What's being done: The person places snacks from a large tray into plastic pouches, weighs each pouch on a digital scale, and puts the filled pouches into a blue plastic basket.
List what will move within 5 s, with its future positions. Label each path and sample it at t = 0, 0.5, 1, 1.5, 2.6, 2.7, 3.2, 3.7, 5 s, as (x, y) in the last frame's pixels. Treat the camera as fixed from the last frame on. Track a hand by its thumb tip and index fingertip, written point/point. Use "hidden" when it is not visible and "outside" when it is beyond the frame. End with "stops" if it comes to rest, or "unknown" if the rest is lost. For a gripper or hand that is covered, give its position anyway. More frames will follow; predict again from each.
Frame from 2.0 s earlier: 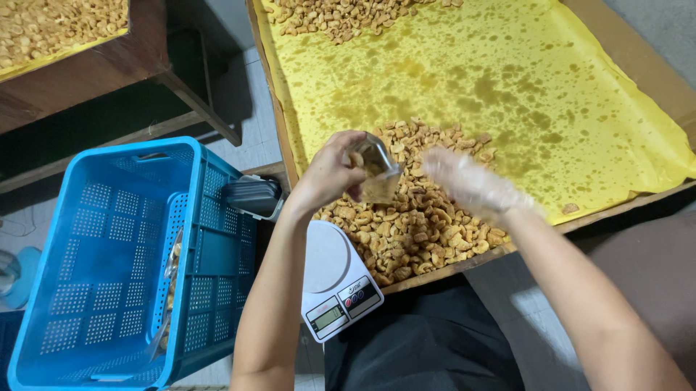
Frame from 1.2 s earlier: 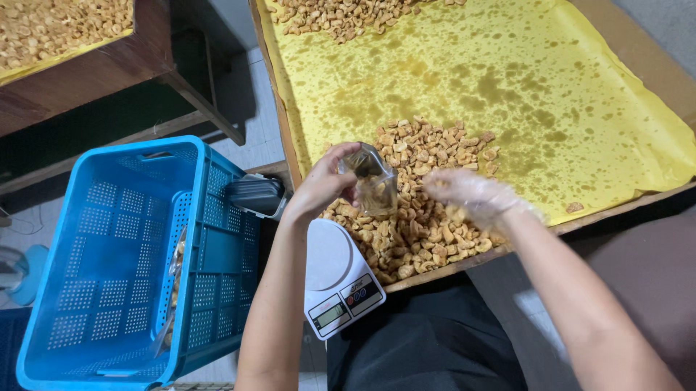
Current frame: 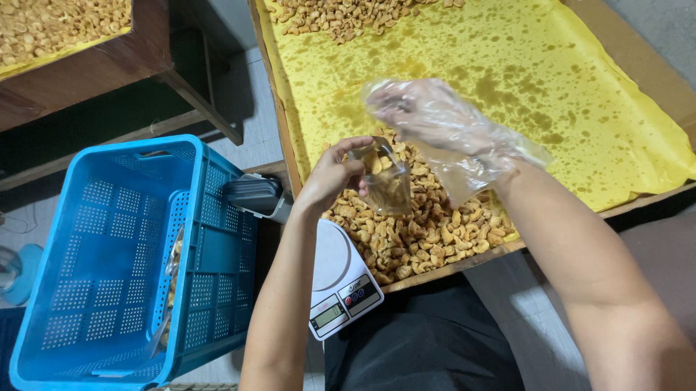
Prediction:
clear and silver plastic pouch: (384, 178) (357, 188) (354, 191) (380, 182) (356, 189) (356, 190) (368, 186) (383, 187) (355, 193)
left hand: (363, 168)/(373, 139) (338, 187)/(346, 159) (335, 194)/(343, 165) (361, 176)/(370, 147) (338, 194)/(348, 161) (335, 196)/(343, 163) (348, 192)/(358, 158) (367, 189)/(378, 160) (332, 189)/(338, 157)
right hand: (374, 119)/(369, 103) (437, 195)/(434, 191) (421, 230)/(418, 222) (381, 122)/(371, 123) (466, 184)/(466, 177) (457, 197)/(462, 187) (452, 211)/(458, 213) (429, 162)/(429, 155) (417, 231)/(412, 230)

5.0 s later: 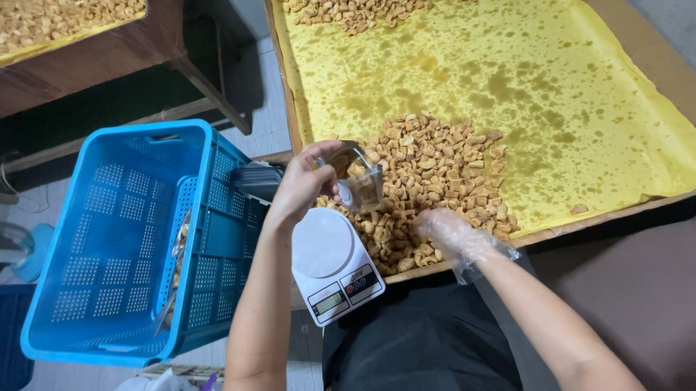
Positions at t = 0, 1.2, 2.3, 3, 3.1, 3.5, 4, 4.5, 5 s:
clear and silver plastic pouch: (357, 179) (292, 216) (305, 211) (318, 162) (319, 168) (310, 208) (310, 226) (305, 225) (344, 277)
left hand: (334, 174)/(341, 144) (237, 227)/(219, 200) (300, 220)/(288, 211) (281, 116)/(261, 121) (285, 125)/(265, 126) (297, 196)/(285, 189) (306, 240)/(287, 215) (309, 245)/(277, 206) (331, 230)/(320, 231)
right hand: (418, 223)/(413, 222) (418, 229)/(422, 214) (419, 220)/(421, 208) (418, 223)/(419, 216) (417, 224)/(419, 217) (419, 222)/(422, 212) (388, 213)/(398, 213) (315, 187)/(308, 170) (341, 252)/(331, 227)

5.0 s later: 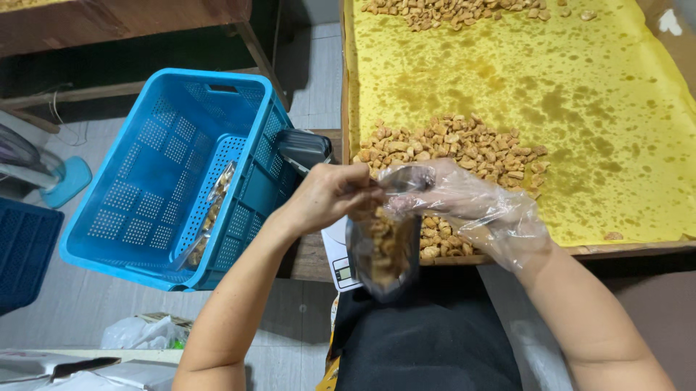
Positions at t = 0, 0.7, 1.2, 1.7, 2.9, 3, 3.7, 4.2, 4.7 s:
clear and silver plastic pouch: (385, 239) (395, 285) (386, 287) (390, 277) (72, 77) (89, 78) (224, 151) (198, 146) (198, 146)
left hand: (379, 194)/(367, 194) (375, 223)/(378, 199) (386, 215)/(388, 205) (393, 216)/(389, 205) (135, 81)/(140, 58) (145, 80)/(138, 58) (239, 160)/(237, 146) (247, 130)/(243, 125) (294, 162)/(300, 164)
right hand: (392, 210)/(379, 191) (412, 225)/(407, 226) (400, 218)/(397, 225) (410, 212)/(408, 221) (154, 57)/(142, 54) (156, 59)/(138, 57) (233, 137)/(228, 136) (294, 82)/(292, 83) (392, 158)/(389, 157)

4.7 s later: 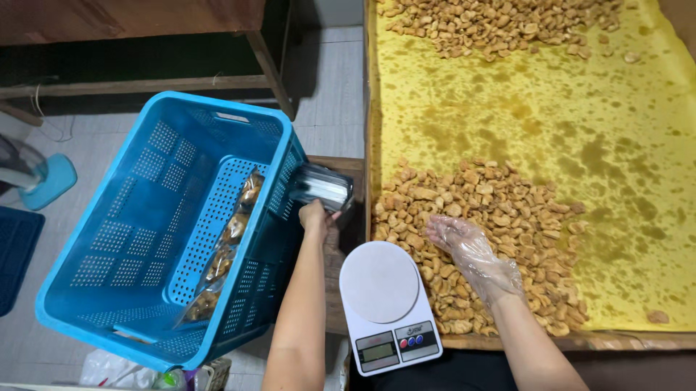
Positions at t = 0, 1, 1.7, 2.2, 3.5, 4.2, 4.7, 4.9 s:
clear and silver plastic pouch: (323, 189) (484, 252) (499, 242) (494, 243) (483, 258) (510, 262) (517, 264) (503, 240)
left hand: (320, 197)/(326, 200) (482, 279)/(469, 276) (483, 266)/(492, 261) (463, 276)/(470, 230) (424, 227)/(421, 234) (429, 222)/(424, 232) (454, 234)/(445, 212) (499, 263)/(510, 252)
right hand: (439, 226)/(433, 220) (496, 273)/(477, 278) (503, 269)/(496, 266) (501, 263)/(488, 263) (541, 295)/(523, 290) (579, 292)/(572, 284) (525, 278)/(520, 259) (517, 269)/(501, 223)

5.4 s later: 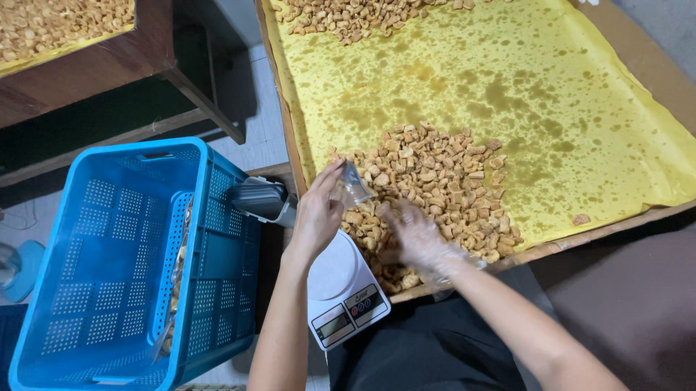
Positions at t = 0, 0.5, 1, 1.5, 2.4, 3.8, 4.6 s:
clear and silver plastic pouch: (352, 187) (333, 187) (354, 188) (405, 195) (402, 192) (385, 201) (401, 196)
left hand: (335, 201)/(339, 167) (317, 204)/(323, 169) (333, 202)/(342, 166) (398, 195)/(396, 160) (388, 195)/(388, 163) (371, 201)/(371, 167) (394, 188)/(393, 158)
right hand: (400, 246)/(385, 192) (397, 228)/(382, 203) (400, 217)/(397, 200) (435, 100)/(412, 122) (460, 149)/(450, 139) (436, 150)/(429, 144) (386, 126)/(390, 122)

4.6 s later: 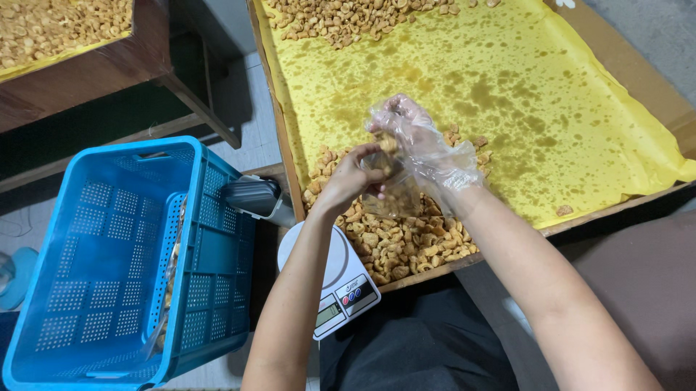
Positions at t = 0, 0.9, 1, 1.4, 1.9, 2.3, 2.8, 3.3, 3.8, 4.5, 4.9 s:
clear and silver plastic pouch: (391, 185) (375, 193) (377, 194) (373, 192) (391, 174) (395, 171) (396, 175) (379, 184) (365, 193) (369, 195) (372, 186)
left hand: (384, 177)/(384, 149) (354, 192)/(363, 166) (355, 193)/(363, 167) (353, 195)/(361, 167) (376, 168)/(383, 138) (382, 156)/(392, 129) (385, 157)/(390, 129) (362, 187)/(371, 153) (344, 198)/(355, 167) (348, 197)/(358, 166) (357, 186)/(364, 154)
right hand: (374, 112)/(378, 111) (494, 199)/(511, 191) (475, 197)/(497, 194) (448, 206)/(448, 199) (405, 122)/(400, 116) (368, 88)/(379, 95) (373, 103)/(377, 107) (495, 154)/(501, 138) (533, 206)/(554, 198) (418, 210)/(409, 205) (409, 165)/(405, 158)

